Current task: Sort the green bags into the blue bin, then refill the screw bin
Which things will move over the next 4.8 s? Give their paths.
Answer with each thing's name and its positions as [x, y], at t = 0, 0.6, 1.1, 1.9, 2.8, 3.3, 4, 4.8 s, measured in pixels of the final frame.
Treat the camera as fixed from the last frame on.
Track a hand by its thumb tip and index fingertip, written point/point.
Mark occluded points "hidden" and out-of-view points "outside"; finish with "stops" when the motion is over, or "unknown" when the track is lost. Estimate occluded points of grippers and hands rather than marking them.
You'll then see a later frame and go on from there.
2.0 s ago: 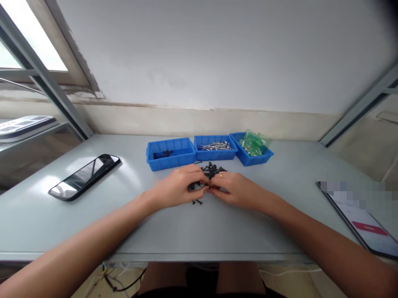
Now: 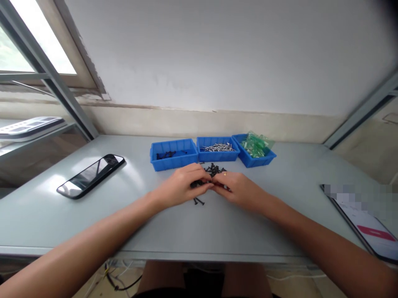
long black screw: [200, 201] [200, 201] [200, 201] [200, 201] [200, 197] [210, 182] hidden hidden
small bunch of black screws: [207, 183] [205, 181] [205, 182] [200, 179] [194, 176] [199, 180] [201, 182] [200, 179]
left hand: [211, 185]/[211, 185] [209, 185]/[209, 187] [210, 184]/[211, 184] [207, 183]/[208, 183] [202, 178]/[206, 175] [205, 186]/[208, 184] [209, 184]/[211, 184] [208, 182]/[209, 186]
right hand: [213, 186]/[213, 190] [216, 184]/[214, 184] [213, 187]/[214, 191] [216, 186]/[214, 189] [203, 201]/[202, 197] [216, 184]/[213, 183] [216, 187]/[215, 188] [218, 182]/[215, 181]

